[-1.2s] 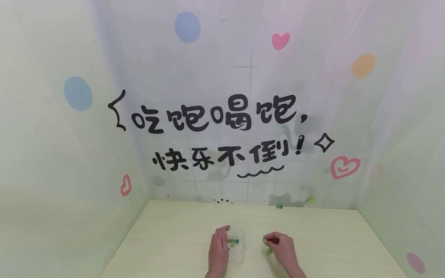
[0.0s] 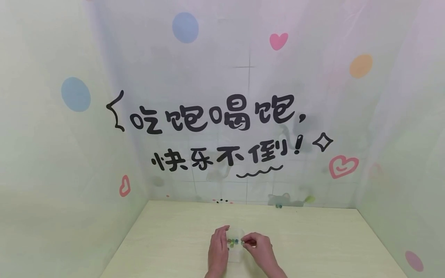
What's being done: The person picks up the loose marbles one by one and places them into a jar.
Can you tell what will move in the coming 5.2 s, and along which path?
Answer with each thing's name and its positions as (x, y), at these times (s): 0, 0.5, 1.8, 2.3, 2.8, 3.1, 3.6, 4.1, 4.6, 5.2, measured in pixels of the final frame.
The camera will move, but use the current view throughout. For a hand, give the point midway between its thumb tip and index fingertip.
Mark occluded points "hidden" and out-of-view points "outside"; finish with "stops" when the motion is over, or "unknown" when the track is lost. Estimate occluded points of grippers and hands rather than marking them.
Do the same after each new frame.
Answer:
right hand: (236, 242) (236, 242) (250, 238) (257, 234) (263, 233) (265, 234) (266, 237) (266, 241) stops

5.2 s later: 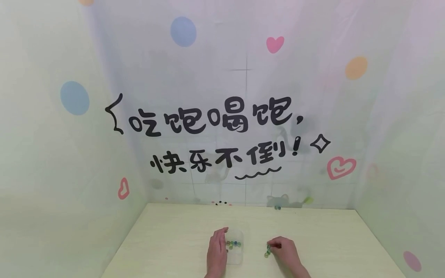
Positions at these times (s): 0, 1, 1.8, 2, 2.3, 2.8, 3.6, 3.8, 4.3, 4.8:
pale green glass marble: (268, 246) (268, 245) (262, 241) (260, 241) (254, 242) (245, 243) (233, 259) stops
right hand: (264, 245) (263, 245) (257, 242) (255, 241) (248, 240) (239, 242) (236, 243) (237, 243) (244, 242) (251, 241)

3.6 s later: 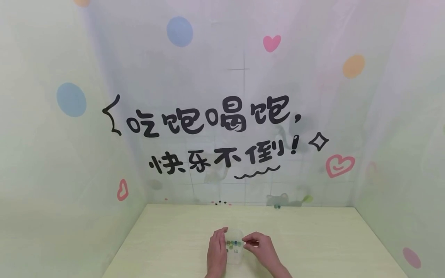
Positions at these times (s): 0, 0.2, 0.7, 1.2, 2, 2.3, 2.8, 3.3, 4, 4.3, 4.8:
left hand: (220, 229) (220, 230) (220, 230) (220, 230) (220, 229) (220, 230) (220, 230) (221, 229) (223, 239) stops
right hand: (236, 242) (237, 242) (244, 241) (251, 241) (259, 243) (261, 244) (262, 248) (261, 250) (261, 248) (262, 248) (258, 243)

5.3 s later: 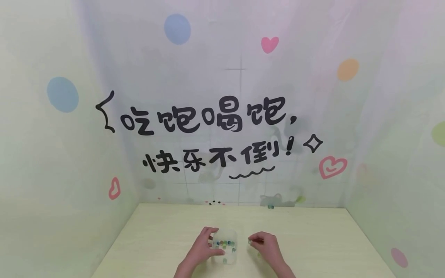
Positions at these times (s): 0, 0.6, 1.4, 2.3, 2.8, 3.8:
green glass marble: (250, 242) (240, 240) (233, 245) (229, 260) stops
right hand: (243, 241) (233, 241) (229, 242) (242, 241) (248, 244) (251, 251)

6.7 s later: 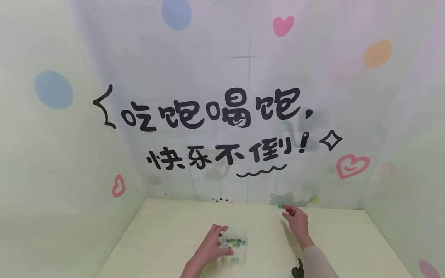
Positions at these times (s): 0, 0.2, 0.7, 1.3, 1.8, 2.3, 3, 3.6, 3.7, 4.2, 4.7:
teal glass marble: (284, 207) (284, 207) (283, 206) (283, 205) (283, 207) (285, 211) (274, 216) (262, 227) (259, 230) (248, 237) (244, 244)
right hand: (278, 210) (279, 207) (277, 203) (277, 206) (278, 208) (280, 211) (268, 217) (255, 226) (252, 229) (242, 235) (240, 239)

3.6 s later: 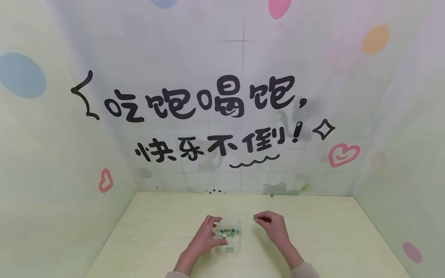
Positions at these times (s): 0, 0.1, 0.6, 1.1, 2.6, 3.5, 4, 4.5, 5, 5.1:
teal glass marble: (255, 219) (252, 221) (242, 228) (238, 235) hidden hidden hidden hidden hidden hidden
dark green glass marble: (272, 195) (272, 195) (272, 195) (272, 195) (272, 195) (272, 195) (272, 196) (270, 202) (270, 208) (271, 209)
right hand: (249, 218) (246, 220) (236, 227) (234, 231) (258, 209) (266, 196) (266, 195) (264, 205) (263, 209) (263, 209)

